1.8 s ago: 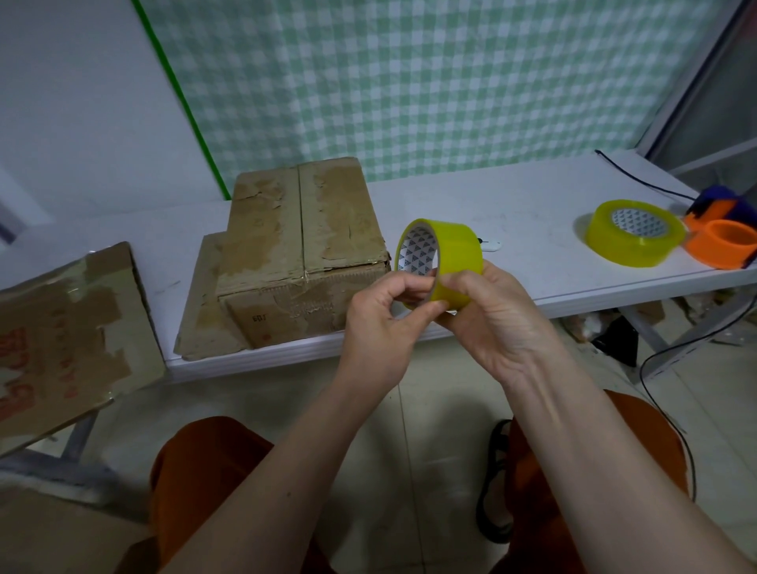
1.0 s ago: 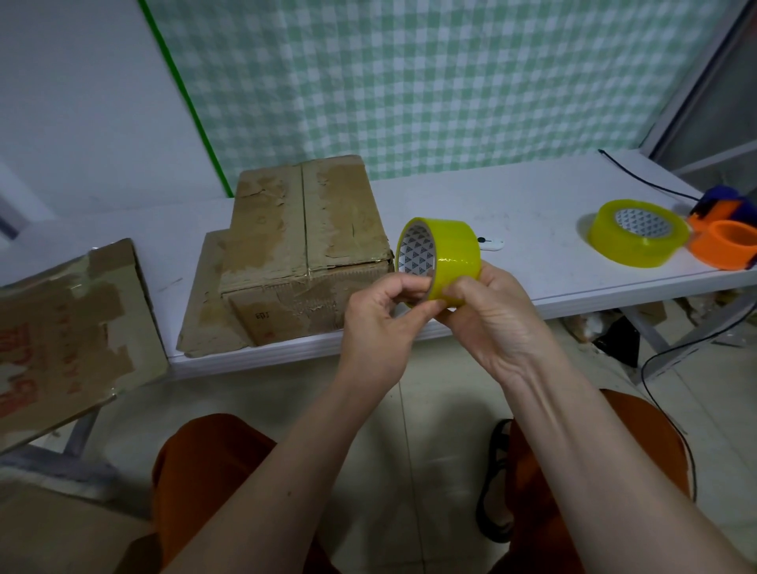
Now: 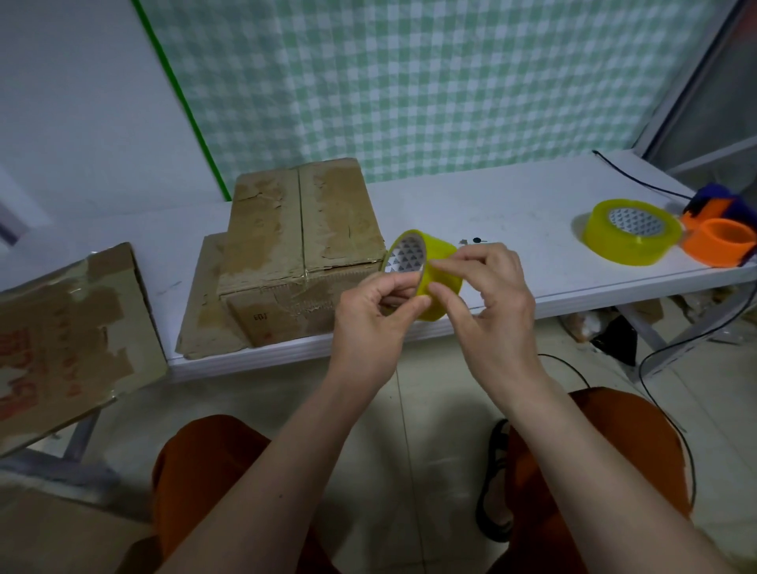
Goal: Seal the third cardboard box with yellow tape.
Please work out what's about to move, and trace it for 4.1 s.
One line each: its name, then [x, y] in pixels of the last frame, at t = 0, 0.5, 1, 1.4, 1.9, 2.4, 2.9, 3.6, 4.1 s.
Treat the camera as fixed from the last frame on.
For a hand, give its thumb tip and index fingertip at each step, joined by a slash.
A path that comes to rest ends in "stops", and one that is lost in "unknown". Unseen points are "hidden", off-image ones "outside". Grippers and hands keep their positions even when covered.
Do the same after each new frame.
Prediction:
thin yellow tape roll: [422, 272] [409, 278] [425, 300] [421, 306] [417, 314] [411, 310] [407, 326] [415, 341] [402, 350]
left hand: [426, 302]/[431, 274] [420, 305]/[429, 281] [423, 313]/[429, 290] [423, 316]/[426, 292] [418, 318]/[421, 293] [416, 301]/[416, 272] [410, 298]/[417, 288] [413, 303]/[420, 291] [440, 354]/[431, 270]
right hand: [435, 281]/[435, 260] [434, 282]/[434, 283] [436, 288]/[433, 271] [435, 284]/[433, 291] [431, 290]/[422, 286] [436, 289]/[433, 295] [463, 281]/[432, 262] [428, 297]/[426, 305] [427, 326]/[407, 330]

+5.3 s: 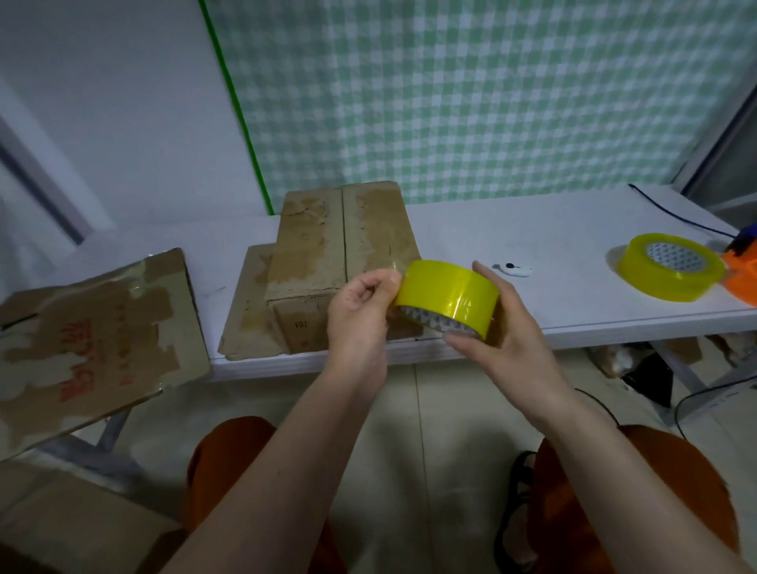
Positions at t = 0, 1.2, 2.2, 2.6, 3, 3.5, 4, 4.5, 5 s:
thin yellow tape roll: [446, 298] [419, 305] [386, 254] [391, 255] [393, 256] [451, 260] [453, 262] [465, 272] [485, 299]
left hand: [396, 280]/[399, 277] [264, 302]/[271, 306] [259, 286]/[259, 293] [261, 290]/[262, 312] [334, 315]/[296, 269] [347, 317]/[290, 263] [407, 317]/[363, 251] [397, 322]/[370, 253] [392, 326]/[389, 261]
right hand: [442, 342]/[467, 267] [456, 311]/[441, 272] [427, 252]/[403, 214] [424, 252]/[400, 214] [416, 255]/[407, 233] [487, 257]/[470, 213] [486, 268]/[475, 227] [499, 270]/[486, 247] [518, 299]/[493, 265]

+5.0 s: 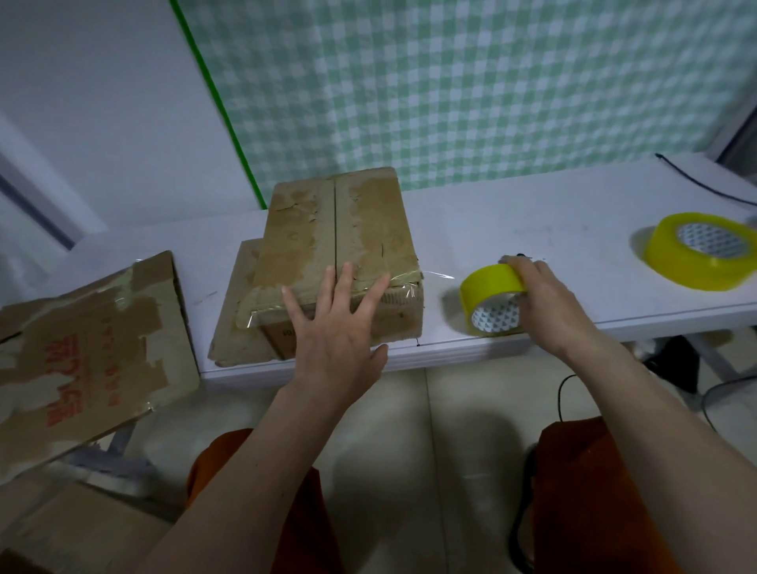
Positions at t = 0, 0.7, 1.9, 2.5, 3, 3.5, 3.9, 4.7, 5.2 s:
thin yellow tape roll: [494, 299] [506, 306] [522, 272] [510, 232] [435, 167] [348, 217] stops
small white box cutter: [529, 258] [529, 258] [482, 287] [490, 300] [520, 286] [504, 287] [513, 290] stops
left hand: [391, 336]/[384, 265] [512, 297]/[498, 276] [498, 274]/[501, 265] [501, 251]/[494, 240] [439, 201]/[420, 190] [346, 242]/[339, 217] [352, 256]/[297, 185] [388, 333]/[378, 273] [386, 338]/[372, 271]
right hand: [532, 300]/[503, 261] [525, 325]/[524, 296] [476, 300]/[476, 279] [482, 303]/[490, 291] [528, 285]/[527, 270] [512, 286]/[512, 273] [522, 288]/[525, 275] [399, 249]/[404, 231] [418, 259]/[411, 240]

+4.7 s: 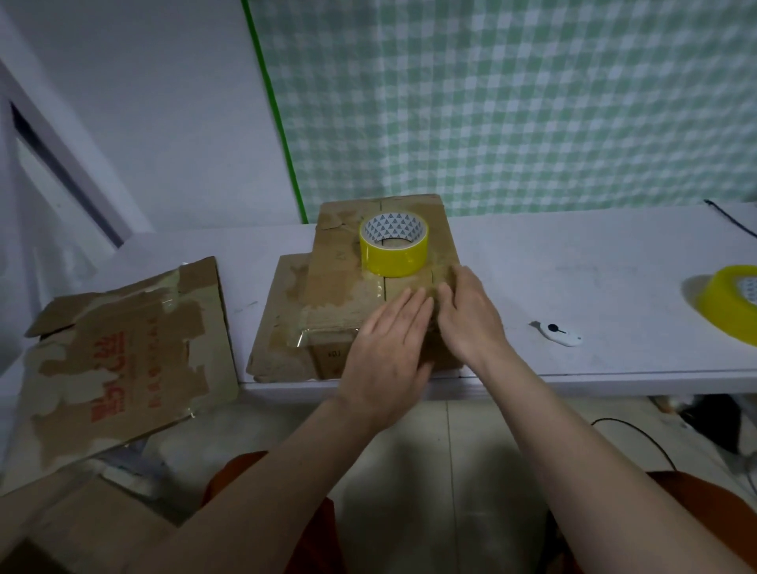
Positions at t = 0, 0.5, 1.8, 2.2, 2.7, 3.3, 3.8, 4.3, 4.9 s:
brown cardboard box: [382, 288] [376, 287] [372, 285] [365, 286] [371, 286] [373, 286] [374, 285] [377, 281] [382, 298]
left hand: [430, 362]/[425, 300] [426, 366]/[417, 298] [295, 356]/[275, 311] [286, 354]/[276, 321] [282, 356]/[274, 324] [257, 353]/[256, 329] [305, 294]/[300, 266] [301, 294]/[296, 267] [292, 263]/[297, 255]
right hand: [447, 279]/[451, 260] [468, 291]/[456, 269] [329, 331]/[334, 296] [301, 326]/[314, 295] [294, 334]/[317, 303] [297, 325]/[318, 306] [338, 318]/[341, 293] [460, 285]/[447, 267] [391, 349]/[407, 309]

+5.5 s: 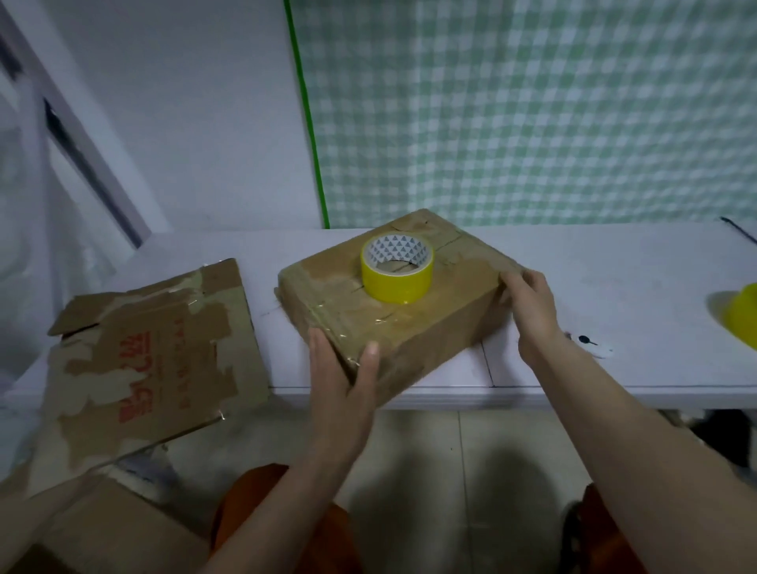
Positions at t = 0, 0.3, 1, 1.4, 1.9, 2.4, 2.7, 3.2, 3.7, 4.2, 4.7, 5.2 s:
thin yellow tape roll: [397, 266] [397, 266] [397, 266] [397, 266] [397, 266] [397, 266] [397, 266] [432, 258] [476, 295] [467, 297] [493, 314] [468, 339]
brown cardboard box: [402, 302] [396, 308] [387, 312] [404, 327] [417, 324] stops
left hand: [383, 338]/[336, 307] [289, 301]/[286, 293] [381, 330]/[320, 306] [362, 326]/[324, 300] [379, 302]/[357, 276] [411, 302]/[357, 247] [403, 302]/[359, 249] [411, 303]/[394, 249] [467, 297]/[460, 271] [394, 274]/[400, 269] [356, 301]/[359, 299] [315, 341]/[324, 347]
right hand: [505, 273]/[505, 274] [477, 350]/[488, 346] [502, 295]/[504, 284] [485, 305]/[498, 314] [480, 336]/[511, 356] [471, 252]/[452, 223] [420, 244]/[402, 230] [456, 253]/[463, 254] [462, 284]/[482, 296] [459, 357]/[492, 279] [496, 317]/[493, 277] [499, 334]/[482, 291]

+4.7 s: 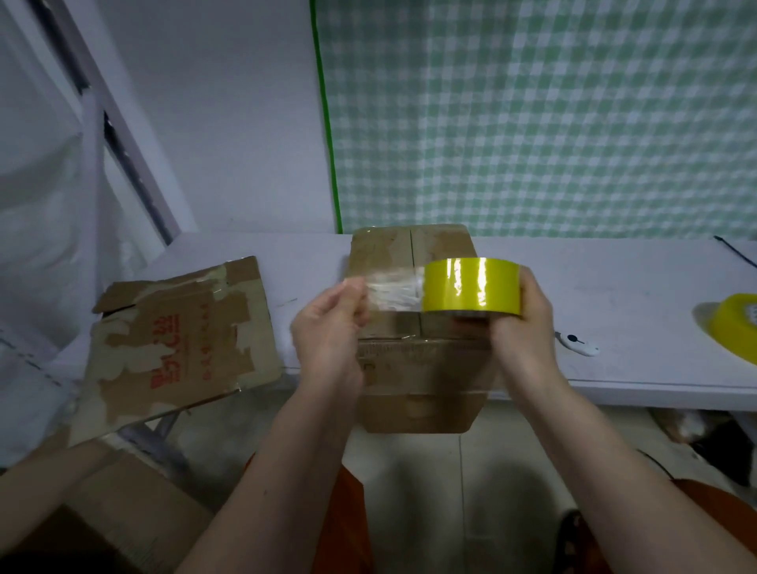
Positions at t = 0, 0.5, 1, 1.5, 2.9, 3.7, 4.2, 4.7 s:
thin yellow tape roll: [472, 288] [457, 308] [441, 309] [439, 308] [545, 338] [570, 353] [569, 353] [579, 350]
left hand: [362, 284]/[365, 283] [326, 319]/[333, 325] [331, 335]/[338, 351] [366, 376]/[355, 319] [428, 391]/[425, 326] [462, 393]/[479, 322] [516, 349]/[489, 313] [591, 356]/[558, 347]
right hand: [483, 304]/[479, 268] [485, 319]/[472, 281] [471, 310]/[454, 280] [460, 301]/[455, 288] [576, 345]/[553, 291] [610, 371]/[576, 317] [591, 356]/[584, 329] [641, 365]/[623, 337]

